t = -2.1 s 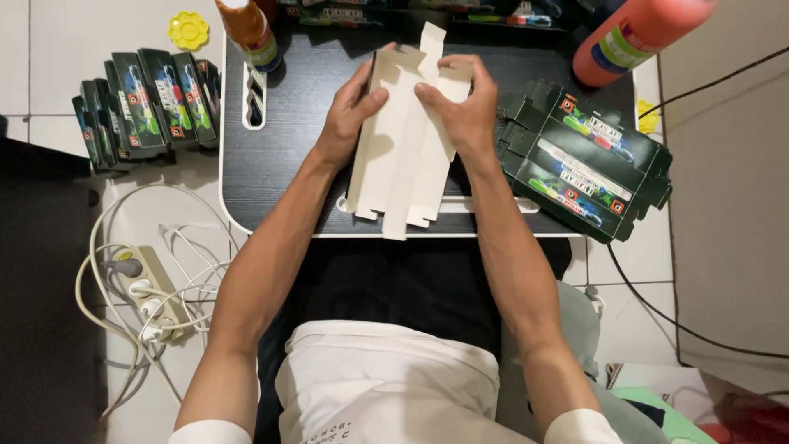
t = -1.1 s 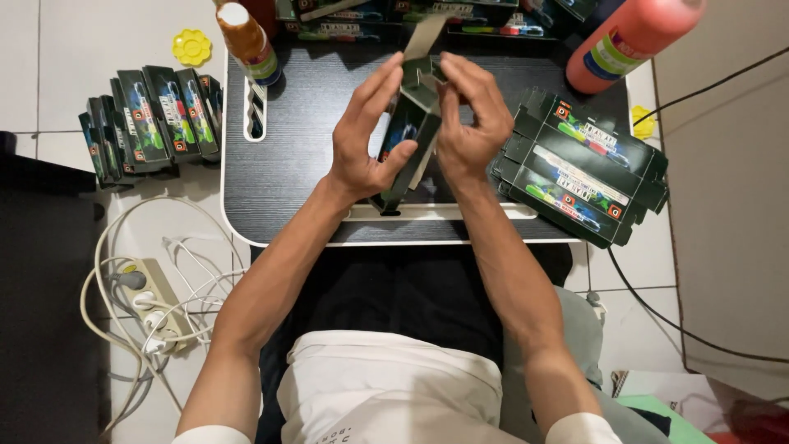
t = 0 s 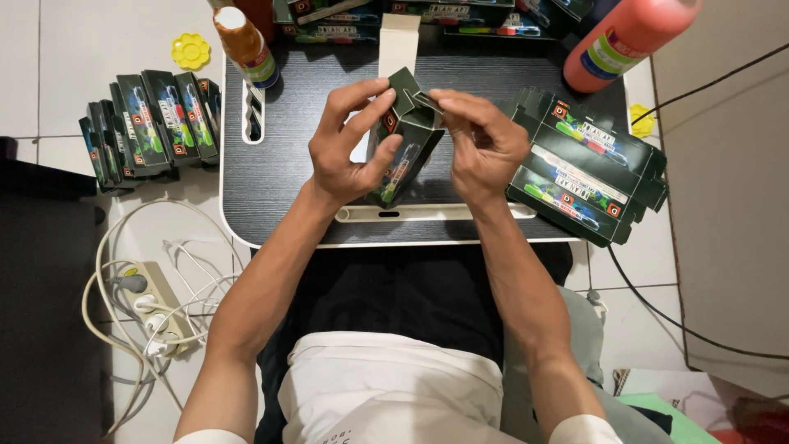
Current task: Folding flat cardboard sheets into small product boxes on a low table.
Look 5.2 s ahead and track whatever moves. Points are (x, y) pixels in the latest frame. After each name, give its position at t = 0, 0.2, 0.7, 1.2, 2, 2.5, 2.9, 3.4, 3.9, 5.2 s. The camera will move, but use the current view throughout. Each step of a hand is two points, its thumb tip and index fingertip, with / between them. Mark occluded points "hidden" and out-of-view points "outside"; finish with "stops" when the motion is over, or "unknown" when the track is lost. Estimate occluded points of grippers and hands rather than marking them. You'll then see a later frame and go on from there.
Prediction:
dark green printed cardboard box: (404, 138) (403, 141) (414, 144) (422, 140) (410, 137) (400, 137) (406, 136) (420, 132) (440, 125) (456, 124)
left hand: (402, 135)/(395, 96) (395, 134)/(395, 100) (408, 133)/(405, 100) (404, 124)/(397, 101) (393, 147)/(312, 114) (393, 154)/(377, 124) (397, 153)/(389, 128) (406, 151)/(395, 131) (414, 155)/(406, 139) (426, 166)/(422, 156)
right hand: (439, 111)/(442, 103) (439, 114)/(440, 111) (441, 108)/(433, 104) (442, 105)/(428, 101) (410, 146)/(415, 119) (407, 154)/(400, 133) (407, 151)/(405, 138) (422, 149)/(426, 136) (427, 157)/(435, 154) (448, 163)/(452, 152)

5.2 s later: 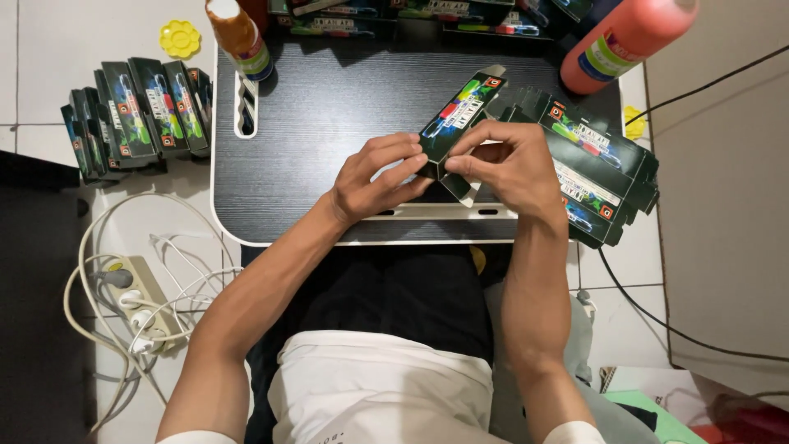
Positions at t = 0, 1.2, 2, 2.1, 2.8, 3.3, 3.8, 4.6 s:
dark green printed cardboard box: (461, 123) (457, 104) (454, 105) (454, 102) (468, 89) (427, 97) (417, 97) (417, 104)
left hand: (430, 165)/(426, 156) (428, 157)/(423, 144) (428, 156)/(423, 143) (427, 157)/(423, 145) (430, 165)/(430, 163) (395, 119)/(409, 123) (393, 113)/(397, 127) (395, 119)/(397, 129)
right hand: (451, 163)/(455, 152) (455, 156)/(449, 158) (441, 158)/(453, 152) (446, 151)/(456, 147) (425, 161)/(430, 167) (402, 170)/(402, 183) (403, 164)/(399, 175) (405, 170)/(404, 187)

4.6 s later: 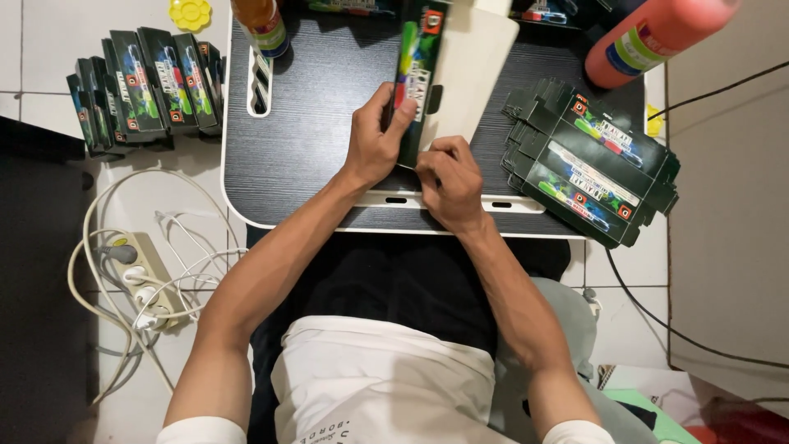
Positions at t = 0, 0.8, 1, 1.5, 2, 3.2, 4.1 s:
dark green printed cardboard box: (438, 84) (413, 120) (406, 132) (451, 130) (453, 121) (465, 109) (463, 110)
left hand: (414, 99)/(415, 110) (447, 135)/(420, 120) (451, 114)/(422, 124) (402, 141)/(416, 78) (436, 142)/(426, 143) (449, 134)/(423, 98) (440, 134)/(433, 113)
right hand: (421, 154)/(419, 171) (433, 111)/(439, 90) (418, 142)/(425, 108) (449, 139)/(462, 124) (446, 150)/(453, 144) (456, 121)/(458, 129) (477, 90)/(484, 73)

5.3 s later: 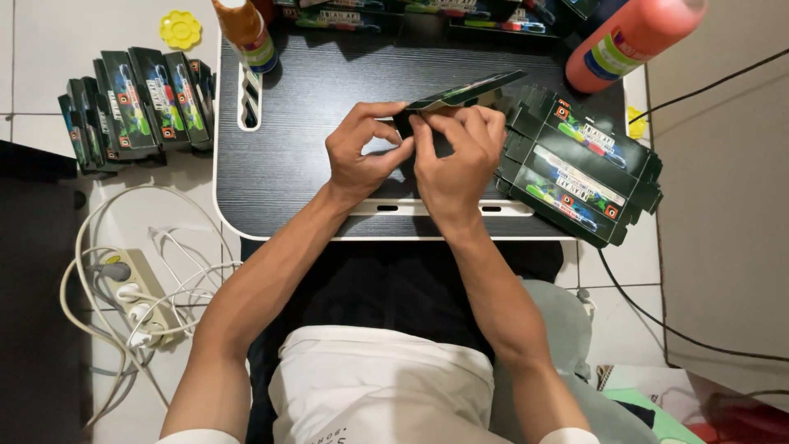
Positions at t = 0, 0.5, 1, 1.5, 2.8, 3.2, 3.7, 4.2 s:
dark green printed cardboard box: (450, 104) (447, 100) (440, 94) (412, 94) (395, 101) (394, 97) (395, 105) (396, 108)
left hand: (413, 130)/(395, 140) (415, 129)/(392, 146) (406, 131)/(383, 148) (347, 113)/(337, 50) (338, 92)/(330, 83) (330, 86)/(335, 73) (338, 89)/(338, 84) (344, 92)/(342, 86)
right hand: (413, 112)/(418, 116) (407, 112)/(416, 121) (400, 109)/(405, 120) (482, 89)/(491, 76) (452, 93)/(462, 78) (451, 96)/(452, 71) (449, 105)/(457, 89) (445, 106)/(452, 96)

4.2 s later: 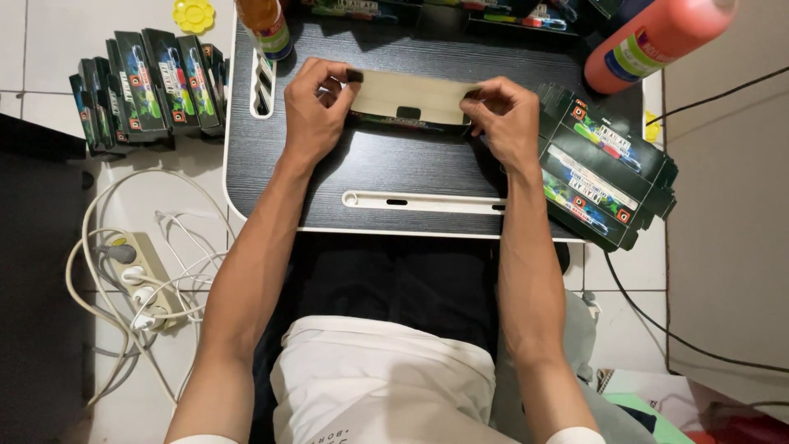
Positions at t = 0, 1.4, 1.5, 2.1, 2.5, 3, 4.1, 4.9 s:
left hand: (359, 85)/(357, 79) (371, 89)/(365, 72) (371, 89)/(365, 73) (372, 89)/(364, 76) (371, 89)/(363, 76) (371, 102)/(365, 86) stops
right hand: (460, 104)/(468, 94) (456, 104)/(468, 79) (459, 98)/(468, 78) (451, 101)/(465, 83) (430, 109)/(465, 83) (458, 107)/(465, 81) (463, 91)/(460, 80) (464, 94)/(461, 80)

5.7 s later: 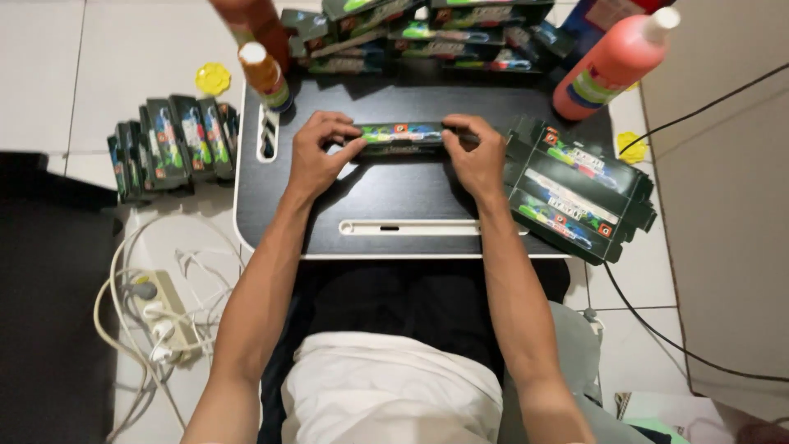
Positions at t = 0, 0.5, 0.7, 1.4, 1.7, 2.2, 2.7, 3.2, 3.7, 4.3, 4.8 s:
dark green printed cardboard box: (401, 138) (343, 123) (204, 94) (142, 139) (157, 149) stops
flat printed cardboard box sheet: (574, 190) (574, 190) (574, 190) (574, 190) (574, 190) (574, 190) (574, 190) (582, 183) (585, 182) (549, 90) (410, 147)
left hand: (366, 142)/(359, 130) (310, 152)/(296, 143) (197, 140)/(171, 136) (146, 165)/(133, 165) (239, 120)/(245, 128) (423, 162)/(415, 159) (420, 154)/(412, 154) (417, 156)/(407, 155) (418, 159)/(411, 157) (413, 150)/(413, 132) (369, 134)/(337, 83)
right hand: (445, 132)/(445, 121) (448, 128)/(444, 121) (444, 137)/(443, 132) (442, 138)/(442, 135) (446, 136)/(446, 135) (443, 134)/(447, 133) (511, 194)/(540, 161) (543, 204)/(539, 196) (547, 198)/(553, 197) (612, 149)/(637, 150) (448, 174)/(454, 167)

